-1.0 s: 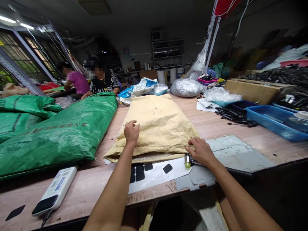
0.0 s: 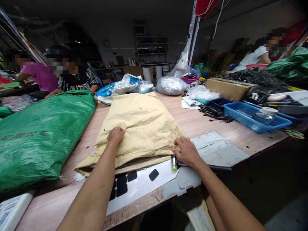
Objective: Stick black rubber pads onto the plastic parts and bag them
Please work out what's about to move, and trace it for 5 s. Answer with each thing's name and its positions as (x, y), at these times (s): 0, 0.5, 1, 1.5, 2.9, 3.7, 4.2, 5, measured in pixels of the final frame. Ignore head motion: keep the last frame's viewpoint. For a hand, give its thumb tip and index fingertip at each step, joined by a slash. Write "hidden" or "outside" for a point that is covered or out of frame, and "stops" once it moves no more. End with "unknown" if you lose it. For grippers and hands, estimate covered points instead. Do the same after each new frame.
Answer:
small mallet with black handle: (199, 166) (199, 166) (199, 166) (199, 166) (200, 167) (196, 202) (185, 202) (198, 169)
black plastic part: hidden hidden hidden hidden hidden (154, 179) (153, 179) (144, 170)
tiny black piece: (124, 130) (120, 131) (98, 115) (104, 110) hidden hidden hidden hidden
left hand: (126, 131)/(124, 132) (121, 129)/(120, 128) (102, 115)/(99, 115) (109, 110)/(105, 109) (155, 143)/(150, 143) (153, 184)/(155, 176) (152, 185)/(155, 179) (145, 176)/(147, 168)
right hand: (174, 148)/(176, 146) (174, 148)/(176, 146) (174, 148)/(175, 146) (174, 148)/(176, 146) (188, 157)/(190, 156) (182, 190)/(175, 180) (175, 192)/(161, 180) (187, 163)/(183, 159)

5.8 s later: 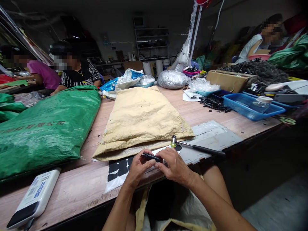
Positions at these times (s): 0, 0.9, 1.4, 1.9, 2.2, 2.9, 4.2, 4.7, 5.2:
yellow woven sack: (141, 122) (141, 122) (141, 122) (141, 122) (144, 116) (143, 117) (142, 120) stops
small mallet with black handle: (197, 148) (197, 148) (198, 148) (198, 147) (199, 148) (198, 148) (186, 165) (190, 165) (215, 150)
black plastic part: (152, 157) (154, 161) (174, 200) hidden hidden hidden hidden hidden hidden
left hand: (155, 161)/(152, 157) (159, 164)/(156, 161) (173, 207)/(176, 199) (172, 182)/(174, 182) (146, 131)/(146, 121) (149, 134)/(148, 134) (158, 160)/(156, 158) (157, 160)/(157, 156) (153, 150)/(153, 159)
right hand: (155, 165)/(155, 161) (170, 156)/(171, 149) (182, 146)/(183, 143) (182, 146)/(182, 143) (182, 145)/(183, 143) (183, 145)/(183, 143) (172, 158)/(163, 151) (174, 156)/(166, 150) (197, 138)/(195, 135)

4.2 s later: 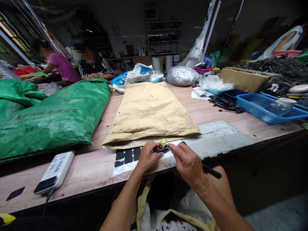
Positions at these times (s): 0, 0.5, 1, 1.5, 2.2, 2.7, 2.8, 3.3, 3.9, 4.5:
small mallet with black handle: (190, 160) (194, 160) (221, 149) (219, 147) stops
yellow sack with white lining: (171, 205) (171, 205) (171, 205) (171, 205) (171, 205) (178, 201) (176, 201) (172, 200) (170, 199) (172, 202)
black plastic part: (162, 150) (162, 150) (163, 145) (163, 145) (185, 193) hidden hidden hidden hidden hidden
left hand: (162, 153)/(160, 151) (161, 153)/(161, 150) (158, 143)/(157, 152) (158, 143)/(158, 153) (179, 190)/(179, 190) (202, 230)/(193, 202) outside/(196, 208) (195, 214)/(201, 204) outside/(209, 222) (153, 147)/(147, 157)
right hand: (176, 152)/(168, 145) (179, 151)/(171, 145) (203, 136)/(202, 133) (202, 137)/(202, 133) (202, 136)/(202, 133) (202, 137)/(202, 133) (202, 137)/(202, 133) (203, 137)/(202, 133) (203, 137)/(202, 133) (201, 137)/(201, 131)

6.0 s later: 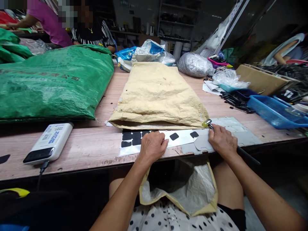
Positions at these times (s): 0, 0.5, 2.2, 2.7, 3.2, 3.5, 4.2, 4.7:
yellow woven sack: (158, 97) (158, 97) (158, 97) (158, 97) (158, 97) (158, 97) (155, 101) (155, 106)
yellow sack with white lining: (178, 185) (178, 185) (179, 180) (180, 181) (188, 183) (188, 183) hidden hidden
left hand: (167, 140)/(162, 144) (168, 141)/(162, 144) (136, 171)/(139, 174) unknown
right hand: (212, 131)/(213, 125) (212, 130)/(213, 125) (210, 158)/(208, 159) (214, 157)/(216, 157) (221, 173)/(218, 163) (191, 125)/(187, 119) (170, 71)/(171, 69) (156, 70)/(159, 70)

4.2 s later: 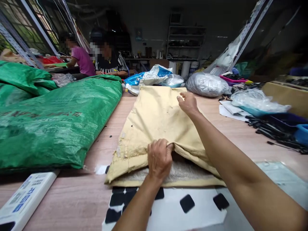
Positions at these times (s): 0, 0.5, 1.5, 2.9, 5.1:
yellow woven sack: (161, 133) (161, 135) (165, 115) (158, 123) (167, 125)
left hand: (170, 144)/(169, 150) (172, 149)/(172, 154) (172, 152)/(172, 151) (180, 159)/(176, 159) (177, 158)/(174, 163)
right hand: (178, 98)/(180, 95) (163, 94)/(166, 94) (202, 35)/(200, 45) (158, 52)/(158, 59) unknown

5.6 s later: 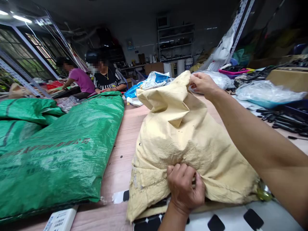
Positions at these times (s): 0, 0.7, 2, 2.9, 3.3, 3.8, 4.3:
yellow woven sack: (178, 144) (179, 141) (180, 132) (183, 129) (184, 130) (178, 126) (177, 127)
black plastic part: hidden hidden hidden (185, 152) (185, 152) (186, 155) (193, 157)
left hand: (196, 174)/(195, 180) (205, 178)/(197, 177) (157, 162)/(137, 151) (162, 145)/(149, 141) (161, 149)/(139, 144) (195, 164)/(194, 153) (206, 172)/(204, 166)
right hand: (191, 77)/(190, 80) (257, 193)/(254, 167) (222, 146)/(224, 135) (219, 136)/(220, 126) stops

